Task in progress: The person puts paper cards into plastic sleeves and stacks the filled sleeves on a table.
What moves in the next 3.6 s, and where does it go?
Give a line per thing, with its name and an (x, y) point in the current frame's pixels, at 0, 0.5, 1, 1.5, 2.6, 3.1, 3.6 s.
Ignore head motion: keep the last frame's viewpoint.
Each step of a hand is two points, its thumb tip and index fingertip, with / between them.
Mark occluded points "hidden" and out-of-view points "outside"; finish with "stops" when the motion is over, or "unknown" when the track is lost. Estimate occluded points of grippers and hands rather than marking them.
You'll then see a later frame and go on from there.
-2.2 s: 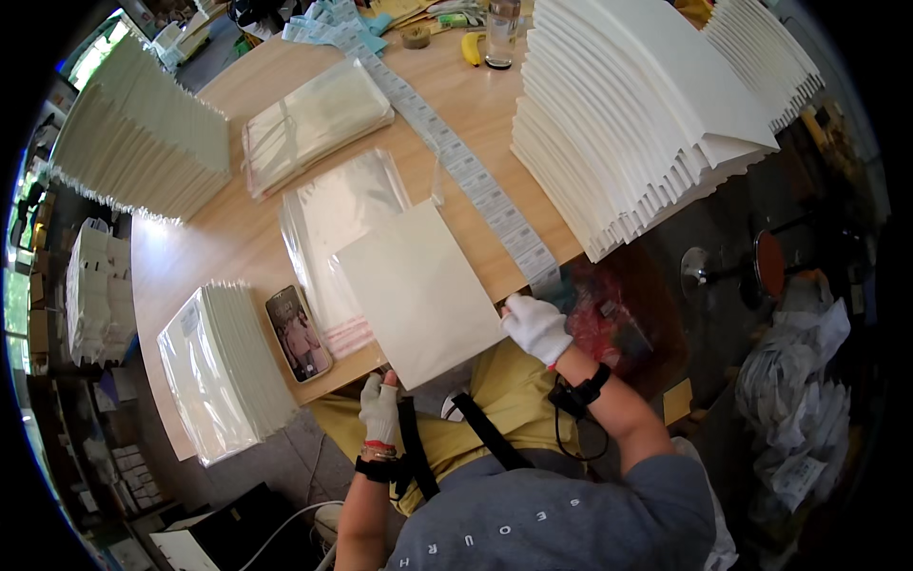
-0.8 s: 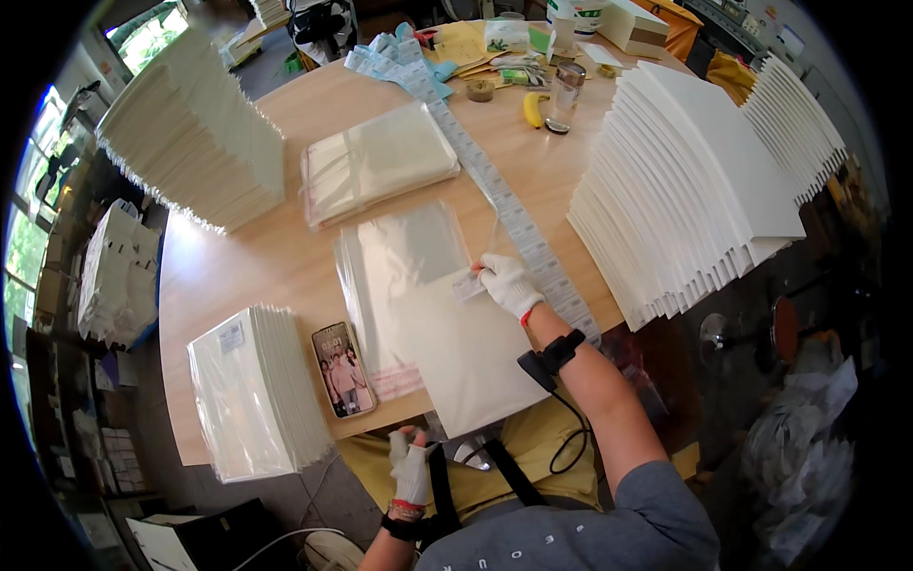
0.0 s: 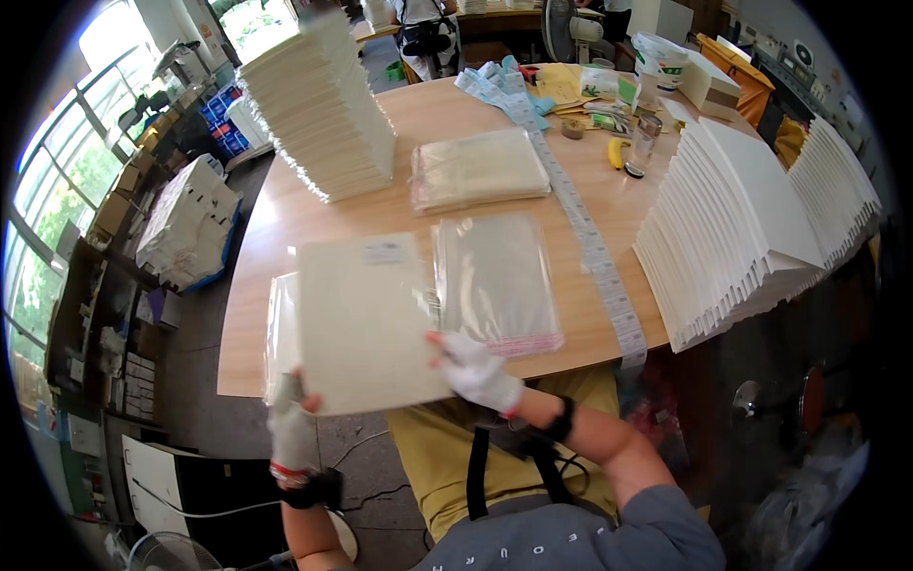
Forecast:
white card in clear sleeve: (368, 323) (312, 331) stops
white paper card: (763, 188) (763, 188) (754, 180) (758, 180) (557, 390) (570, 355) (546, 350)
clear plastic sleeve: (496, 283) (496, 283) (496, 283) (496, 283) (492, 279) (497, 284) (543, 346)
small white barcode sticker: (382, 253) (327, 278) stops
left hand: (308, 397)/(294, 365) (245, 393)/(234, 379) (373, 402)/(372, 380) (491, 391)/(498, 379) (484, 315)/(485, 310) (495, 330)/(495, 339) (541, 432)/(537, 425)
right hand: (438, 361)/(429, 335) (442, 371)/(428, 357) (771, 248)/(769, 221) (796, 245)/(797, 243) (624, 394)/(614, 386) (617, 393)/(613, 387) (576, 402)/(571, 400)

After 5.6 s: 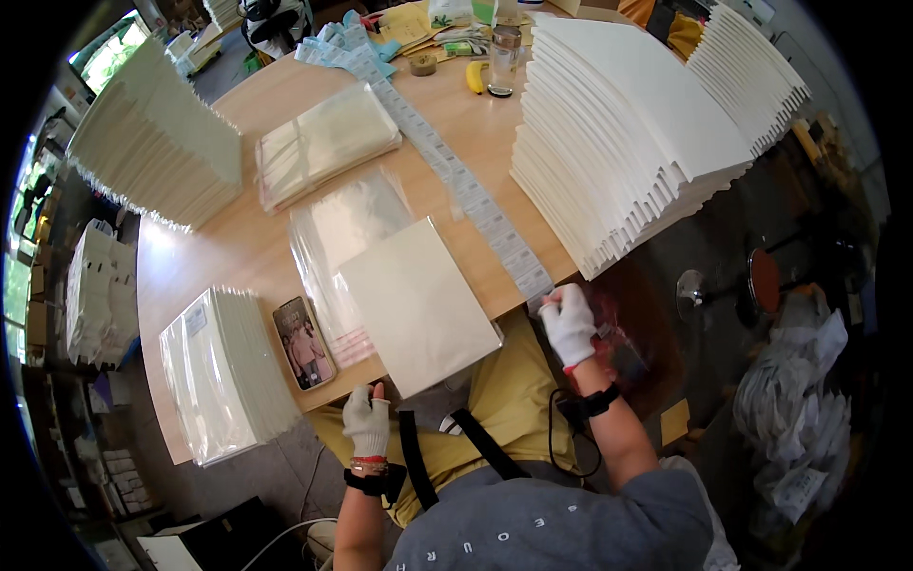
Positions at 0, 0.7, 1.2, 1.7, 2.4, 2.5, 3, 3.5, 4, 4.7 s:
white paper card: (419, 307) (419, 307) (421, 312) (418, 313) (211, 366) (199, 380) stops
white paper card: (656, 89) (656, 89) (656, 89) (656, 89) (656, 89) (656, 89) (654, 92) (680, 82) (475, 337) (469, 313)
clear plastic sleeve: (419, 307) (419, 307) (421, 312) (418, 313) (211, 366) (199, 380) stops
clear plastic sleeve: (349, 250) (349, 250) (349, 250) (349, 250) (349, 250) (349, 250) (349, 250) (365, 255) (362, 253) (370, 269)
small white barcode sticker: hidden hidden (416, 248) (406, 253) (198, 309) (191, 321) stops
left hand: (381, 382)/(375, 392) (535, 300)/(528, 313) (384, 398)/(379, 398) (405, 387)/(397, 377) (194, 444)/(184, 432) (183, 451)/(171, 437) (320, 418)/(309, 398) (377, 316)/(372, 313) (365, 290)/(361, 284) (420, 299)/(420, 284)
right hand: (542, 302)/(554, 300) (576, 323)/(573, 316) (426, 231)/(425, 230) (484, 316)/(493, 302) (256, 401)/(243, 388) (294, 397)/(286, 386) (738, 192)/(716, 184) (757, 155)/(751, 151) (547, 341)/(536, 335) (533, 355)/(531, 361)

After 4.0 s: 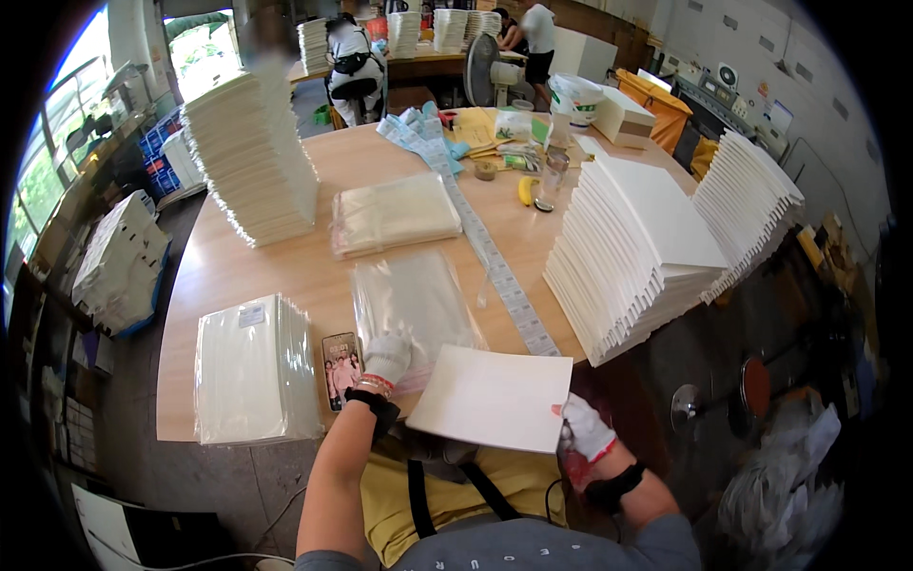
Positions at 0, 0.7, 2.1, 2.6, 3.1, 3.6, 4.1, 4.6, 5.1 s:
white paper card: (495, 398) (494, 379) (449, 357) (453, 353) (447, 368) (446, 367) (446, 367) (444, 378) (448, 363)
clear plastic sleeve: (414, 314) (418, 328) (450, 362) (456, 358) (448, 367) (446, 367) (446, 367) (444, 378) (448, 363)
long strip of sticker labels: (494, 264) (494, 264) (494, 264) (494, 264) (494, 264) (506, 288) (495, 285) (497, 275) (497, 275)
left hand: (405, 346)/(401, 341) (452, 363)/(453, 352) (411, 438)/(423, 443) (419, 427)/(421, 421) (408, 430)/(401, 441) (500, 396)/(500, 403) (547, 368)/(545, 380) (396, 443)/(396, 441) (418, 414)/(416, 401)
right hand: (555, 406)/(547, 401) (541, 419)/(539, 423) (579, 384)/(577, 382) (512, 409)/(514, 403) (511, 398)/(517, 401) (566, 376)/(565, 371) (585, 371)/(587, 364) (465, 311)/(465, 313) (503, 376)/(512, 366)

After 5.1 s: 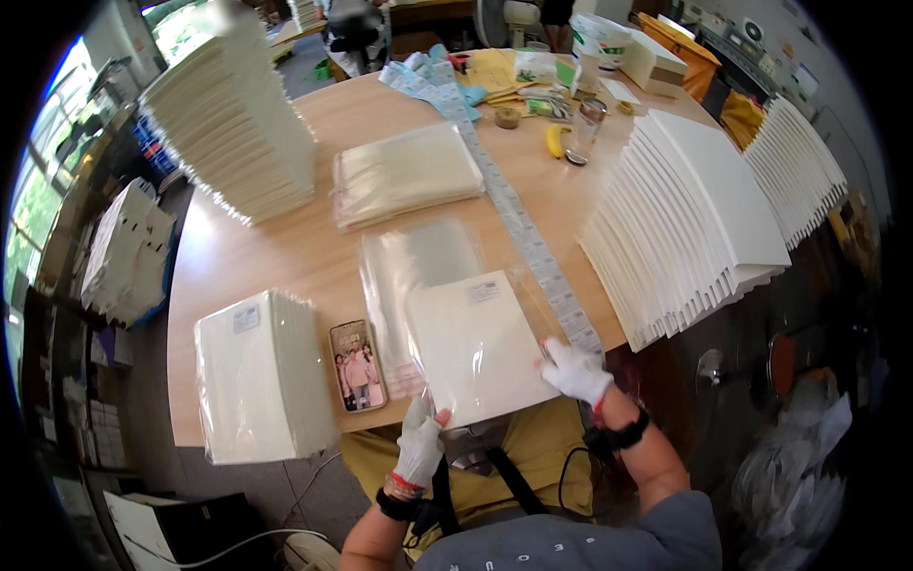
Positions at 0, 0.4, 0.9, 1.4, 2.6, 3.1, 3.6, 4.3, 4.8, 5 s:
white paper card: (476, 348) (304, 334) (241, 377) stops
white paper card: (725, 183) (725, 183) (725, 183) (724, 191) (545, 420) (540, 378) (502, 363) (486, 327) (484, 333) (482, 333)
clear plastic sleeve: (476, 348) (304, 334) (241, 377) stops
clear plastic sleeve: (417, 274) (417, 274) (417, 274) (441, 302) (434, 305) (434, 307) (499, 361) (489, 336) stops
small white barcode sticker: (484, 291) (317, 244) (250, 315) stops
left hand: (444, 411)/(441, 394) (254, 431)/(234, 402) (191, 455)/(168, 442) (463, 343)/(455, 315) (452, 355)/(448, 348) (467, 370)/(469, 371) (510, 431)/(513, 419) (455, 425)/(468, 422) (441, 431)/(439, 424) (442, 414)/(443, 408)
right hand: (538, 364)/(548, 349) (392, 387)/(373, 368) (328, 414)/(311, 397) (794, 289)/(788, 281) (626, 417)/(616, 399) (603, 419)/(602, 400) (549, 417)/(547, 406) (467, 432)/(470, 425) (648, 417)/(646, 417) (569, 391)/(567, 379)

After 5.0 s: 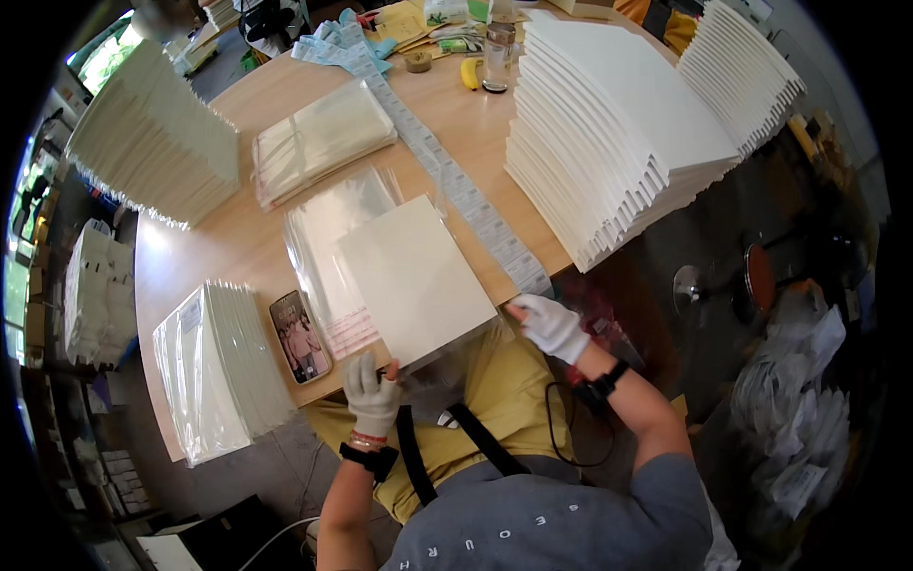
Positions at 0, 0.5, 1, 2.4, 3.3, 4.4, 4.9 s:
white paper card: (415, 280) (418, 297) (418, 293) (419, 298) (204, 367) (197, 378) (199, 379)
white paper card: (642, 86) (642, 86) (642, 86) (642, 86) (642, 86) (645, 85) (677, 80)
clear plastic sleeve: (418, 287) (418, 297) (418, 293) (419, 298) (204, 367) (197, 378) (199, 379)
small white barcode sticker: hidden hidden hidden (412, 240) (188, 315) (183, 321) (187, 314)
left hand: (390, 370)/(388, 364) (392, 371)/(389, 385) (476, 322)/(479, 322) (413, 369)/(413, 359) (191, 442)/(182, 429) (259, 459)/(225, 418) (250, 443)/(225, 420)
right hand: (519, 324)/(515, 311) (496, 318)/(504, 318) (539, 290)/(536, 285) (462, 246)/(472, 231) (261, 390)/(252, 378) (746, 152)/(728, 141) (752, 178)/(740, 158)

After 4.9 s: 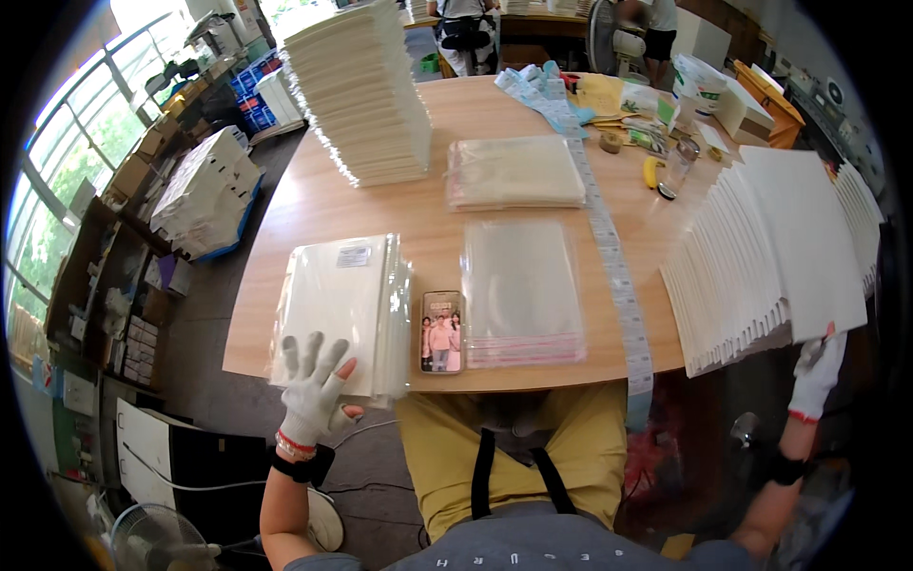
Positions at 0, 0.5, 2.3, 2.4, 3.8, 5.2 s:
white paper card: (806, 240) (605, 399) (562, 332) (562, 333) (551, 351) (554, 350)
clear plastic sleeve: (521, 293) (520, 287) (565, 341) (566, 342) (560, 348) (560, 346)
left hand: (368, 397)/(351, 366) (507, 310)/(507, 302) (519, 413)/(524, 410) (518, 414)/(525, 413) (500, 405)/(491, 415) (505, 409)/(499, 400)
right hand: (833, 336)/(830, 317) (675, 421)/(667, 407) (565, 426)/(563, 425) (559, 424)/(558, 421) (609, 394)/(614, 395) (591, 295)/(588, 295)

